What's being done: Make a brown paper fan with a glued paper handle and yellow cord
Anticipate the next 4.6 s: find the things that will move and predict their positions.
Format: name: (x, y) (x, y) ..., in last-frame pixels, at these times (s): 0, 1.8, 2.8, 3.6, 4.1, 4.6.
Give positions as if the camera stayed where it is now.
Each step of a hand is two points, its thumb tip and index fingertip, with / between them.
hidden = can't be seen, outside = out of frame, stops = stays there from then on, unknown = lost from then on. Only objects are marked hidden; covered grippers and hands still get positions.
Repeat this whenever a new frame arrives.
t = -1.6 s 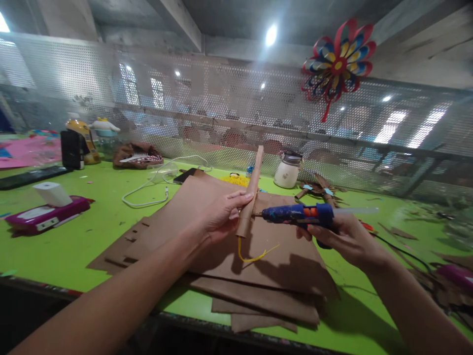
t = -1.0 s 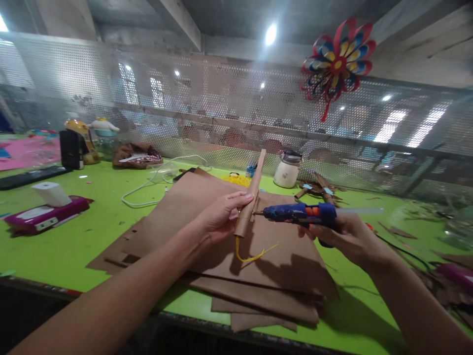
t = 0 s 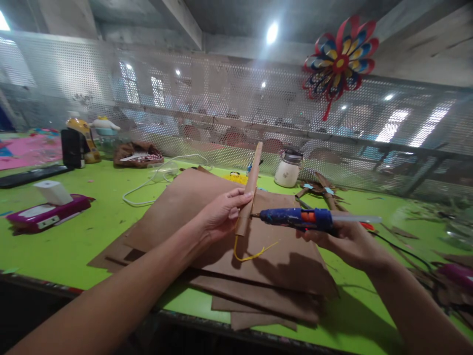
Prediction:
folded brown paper fan with handle and yellow cord: (250, 191) (251, 195) (251, 185) (243, 181) stops
blue hot glue gun: (301, 219) (304, 216) (305, 206) (288, 226) stops
left hand: (255, 196)/(253, 198) (256, 198)/(255, 201) (255, 197)/(254, 197) (253, 197)/(251, 193) (247, 190)/(250, 188) (247, 188)/(251, 186)
right hand: (305, 234)/(300, 236) (306, 231)/(306, 233) (297, 215)/(294, 205) (254, 232)/(250, 234) (248, 225)/(246, 239) (255, 229)/(249, 243)

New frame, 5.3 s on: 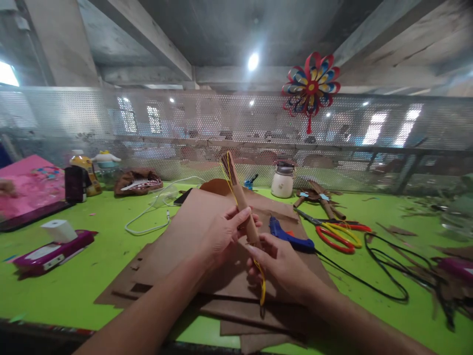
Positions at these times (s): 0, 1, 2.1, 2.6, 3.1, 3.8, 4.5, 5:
left hand: (250, 211)/(251, 210) (250, 215)/(254, 217) (253, 215)/(252, 210) (243, 208)/(248, 205) (254, 217)/(260, 213) (255, 220)/(259, 213) (256, 217)/(255, 219) (252, 215)/(255, 211)
right hand: (250, 248)/(247, 246) (251, 244)/(250, 254) (269, 242)/(262, 236) (258, 255)/(256, 257) (257, 244)/(252, 263) (254, 258)/(255, 272) (249, 249)/(253, 261) (252, 255)/(251, 269)

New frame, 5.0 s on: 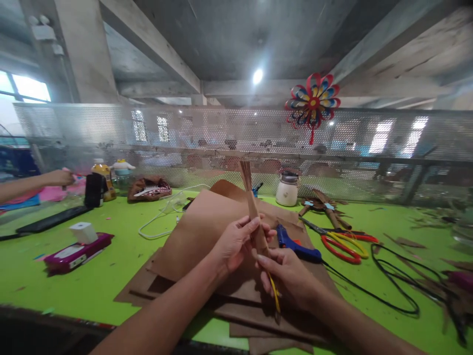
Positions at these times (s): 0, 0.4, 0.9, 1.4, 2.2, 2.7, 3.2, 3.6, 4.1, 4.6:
folded brown paper fan with handle and yellow cord: (253, 209) (253, 211) (256, 216) (255, 216) (236, 210) (239, 201) (236, 206) (237, 206) (240, 208) (248, 208)
left hand: (260, 221)/(263, 217) (261, 222)/(263, 224) (255, 220)/(265, 221) (257, 222)/(263, 224) (239, 211)/(244, 208) (240, 205)/(250, 202) (243, 209)/(248, 213) (245, 212)/(244, 219) (245, 212)/(245, 221) (246, 207)/(259, 211)
right hand: (260, 258)/(259, 273) (259, 255)/(264, 271) (261, 256)/(261, 270) (261, 257)/(264, 272) (258, 267)/(257, 282) (261, 258)/(267, 275) (242, 263)/(238, 260) (245, 257)/(246, 266) (240, 263)/(243, 276) (235, 284)/(244, 289)

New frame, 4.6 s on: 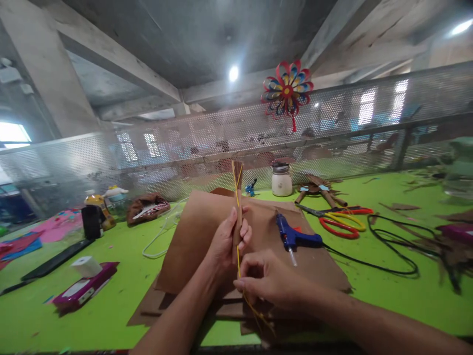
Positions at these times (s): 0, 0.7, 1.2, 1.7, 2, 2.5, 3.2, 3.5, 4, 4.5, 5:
folded brown paper fan with handle and yellow cord: (237, 210) (233, 216) (223, 216) (217, 212) (216, 211) (214, 211) (224, 207) (224, 212) (222, 217) (219, 216) (216, 215)
left hand: (236, 210)/(249, 210) (233, 212)/(243, 213) (223, 211)/(233, 212) (218, 209)/(228, 208) (216, 208)/(226, 208) (215, 209)/(223, 208) (224, 211)/(232, 213) (226, 212)/(230, 217) (220, 210)/(227, 213) (216, 210)/(224, 212) (213, 210)/(220, 212)
right hand: (235, 286)/(245, 288) (238, 302)/(247, 305) (244, 289)/(242, 296) (241, 268)/(239, 279) (239, 269)/(239, 280) (243, 274)/(247, 289) (236, 301)/(241, 314) (250, 310)/(249, 315) (239, 306)/(243, 316) (243, 262)/(236, 261) (244, 264)/(239, 264)

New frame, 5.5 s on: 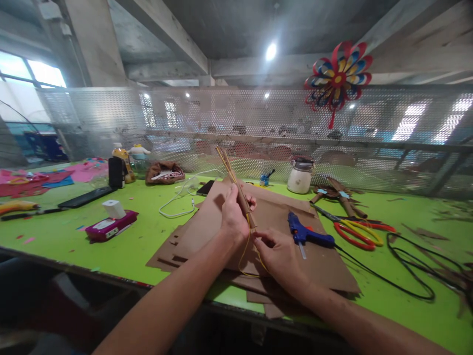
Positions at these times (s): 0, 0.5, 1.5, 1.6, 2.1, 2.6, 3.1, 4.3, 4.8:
folded brown paper fan with handle and yellow cord: (238, 188) (239, 189) (236, 187) (235, 187) (236, 192) (235, 189) (240, 193) (243, 197) (251, 198)
left hand: (236, 185)/(242, 189) (237, 185)/(244, 189) (235, 184)/(242, 185) (234, 185)/(240, 186) (233, 186)/(239, 188) (233, 184)/(240, 184) (248, 185)/(247, 190) (248, 190)/(249, 190) (255, 192)/(256, 198)
right hand: (257, 238)/(251, 237) (255, 237)/(249, 235) (269, 231)/(274, 238) (273, 229)/(276, 236) (268, 240)/(268, 245) (277, 239)/(276, 239) (259, 242)/(260, 253) (257, 239)/(258, 249) (259, 243)/(265, 255)

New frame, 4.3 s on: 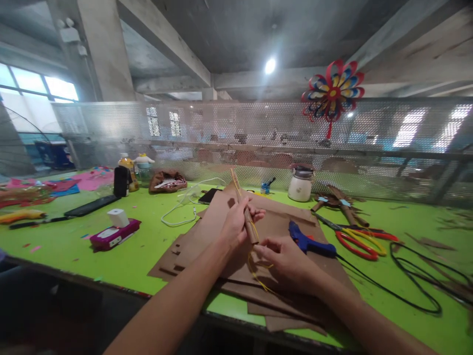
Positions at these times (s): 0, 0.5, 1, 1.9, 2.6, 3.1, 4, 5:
folded brown paper fan with handle and yellow cord: (244, 206) (251, 207) (249, 206) (245, 217) (237, 212) (233, 211) (250, 215) (261, 204)
left hand: (248, 199)/(250, 199) (256, 201)/(257, 206) (254, 198)/(255, 206) (247, 196)/(247, 204) (238, 193)/(240, 199) (230, 189)/(234, 193) (256, 196)/(260, 207) (275, 208)/(274, 224)
right hand: (257, 248)/(259, 259) (260, 252)/(265, 264) (259, 254)/(260, 256) (259, 262)/(260, 267) (261, 261)/(256, 266) (275, 239)/(275, 249) (261, 249)/(256, 258) (261, 237)/(262, 246)

